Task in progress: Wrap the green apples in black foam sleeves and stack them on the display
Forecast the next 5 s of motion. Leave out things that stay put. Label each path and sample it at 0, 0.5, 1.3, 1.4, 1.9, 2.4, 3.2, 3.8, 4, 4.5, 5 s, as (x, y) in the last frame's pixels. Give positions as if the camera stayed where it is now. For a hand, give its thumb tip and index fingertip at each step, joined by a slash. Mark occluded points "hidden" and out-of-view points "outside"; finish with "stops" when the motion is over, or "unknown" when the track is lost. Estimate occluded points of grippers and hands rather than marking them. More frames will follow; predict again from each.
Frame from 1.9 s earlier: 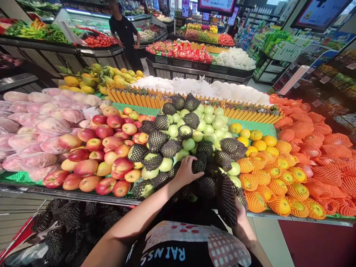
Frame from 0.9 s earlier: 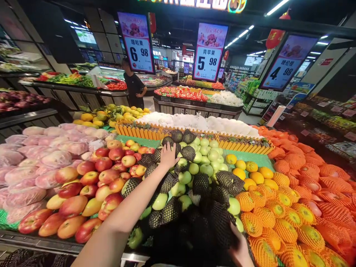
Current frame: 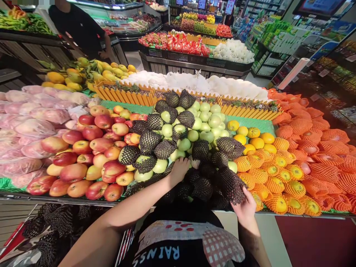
black foam sleeve: (231, 185) (234, 181) (184, 210) (179, 207) (190, 204) (194, 201) (187, 192) (190, 190) (191, 185) (196, 183) (188, 187)
green apple: hidden (181, 161) (182, 169) (184, 170) (184, 174) (188, 187) (187, 191) (190, 188) (191, 184) (196, 183) (188, 188)
left hand: (182, 176)/(190, 163) (186, 168)/(180, 154) (173, 164)/(197, 174) (178, 167)/(199, 176) (178, 171)/(192, 178) (185, 184)/(196, 184) unknown
right hand: (240, 186)/(238, 181) (239, 181)/(236, 177) (184, 200)/(179, 201) (180, 200)/(178, 200) (194, 186)/(193, 186) (193, 176)/(192, 180) (194, 176)/(190, 179) (189, 195)/(188, 180) (192, 191)/(191, 178) (201, 188)/(189, 176) (197, 195)/(195, 181)

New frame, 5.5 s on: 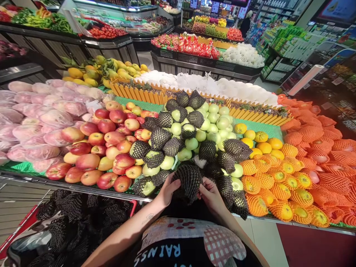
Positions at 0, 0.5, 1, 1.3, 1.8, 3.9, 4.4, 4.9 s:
black foam sleeve: (187, 182) (191, 191) (191, 193) (191, 209) (200, 224) hidden hidden hidden
green apple: (187, 183) (191, 194) (191, 193) (191, 210) (201, 224) hidden hidden hidden
left hand: (180, 179)/(183, 174) (181, 199)/(189, 179) (185, 183)/(184, 181) (178, 200)/(180, 200) (196, 230)/(197, 219) unknown
right hand: (199, 186)/(199, 189) (201, 173)/(202, 180) (186, 214)/(192, 177) (190, 238)/(192, 190) (196, 245)/(197, 208) (173, 175)/(175, 172) (190, 168)/(191, 168) (218, 183)/(216, 180)

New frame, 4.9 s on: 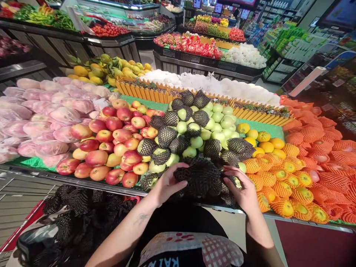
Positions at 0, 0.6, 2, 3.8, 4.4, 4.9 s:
black foam sleeve: (200, 179) (227, 196) (232, 183) hidden (236, 203) (232, 207)
green apple: (196, 142) (196, 142) (196, 142) (197, 143) (201, 152) (218, 177)
left hand: (187, 181)/(187, 167) (222, 203)/(215, 182) (216, 183)/(221, 178) (209, 153)/(208, 152) (208, 153)/(203, 147) (222, 176)/(219, 175)
right hand: (225, 179)/(223, 176) (237, 210)/(229, 184) (246, 189)/(250, 190) unknown

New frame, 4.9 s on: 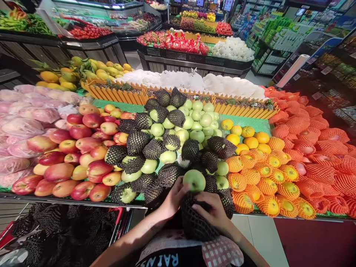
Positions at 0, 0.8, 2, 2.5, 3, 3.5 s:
black foam sleeve: (197, 218) (206, 217) (198, 187) (202, 194) (199, 202) (169, 135)
green apple: (194, 182) (195, 203) (198, 188) (204, 196) (198, 205) (169, 135)
left hand: (189, 183)/(191, 181) (201, 217)/(204, 190) (190, 176)/(192, 179) (193, 186)/(186, 191) (196, 227)/(203, 194) (173, 142)/(165, 125)
right hand: (193, 206)/(190, 204) (201, 189)/(202, 191) (211, 190)/(194, 194) (210, 202)/(199, 186) (200, 210)/(198, 191) (217, 208)/(197, 176)

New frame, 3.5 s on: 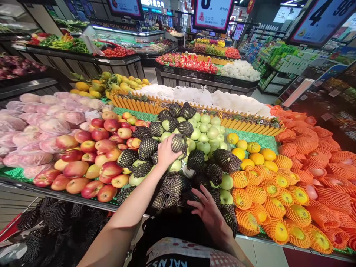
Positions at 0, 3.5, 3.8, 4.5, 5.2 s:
black foam sleeve: hidden (154, 220) (164, 220) (185, 241) hidden
green apple in black foam sleeve: hidden (172, 184) (172, 184) (172, 184) (179, 176)
left hand: (181, 151)/(175, 135) (146, 204)/(150, 200) (140, 218)/(145, 210) (173, 170)/(182, 168) (173, 169)/(180, 170)
right hand: (221, 220)/(202, 186) (166, 209)/(163, 204) unknown

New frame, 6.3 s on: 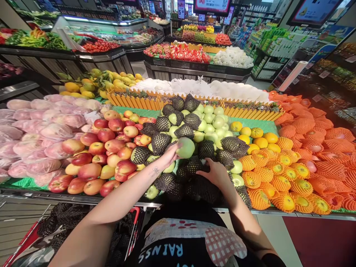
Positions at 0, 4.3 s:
right hand: (197, 172)/(204, 161) (206, 206)/(194, 174)

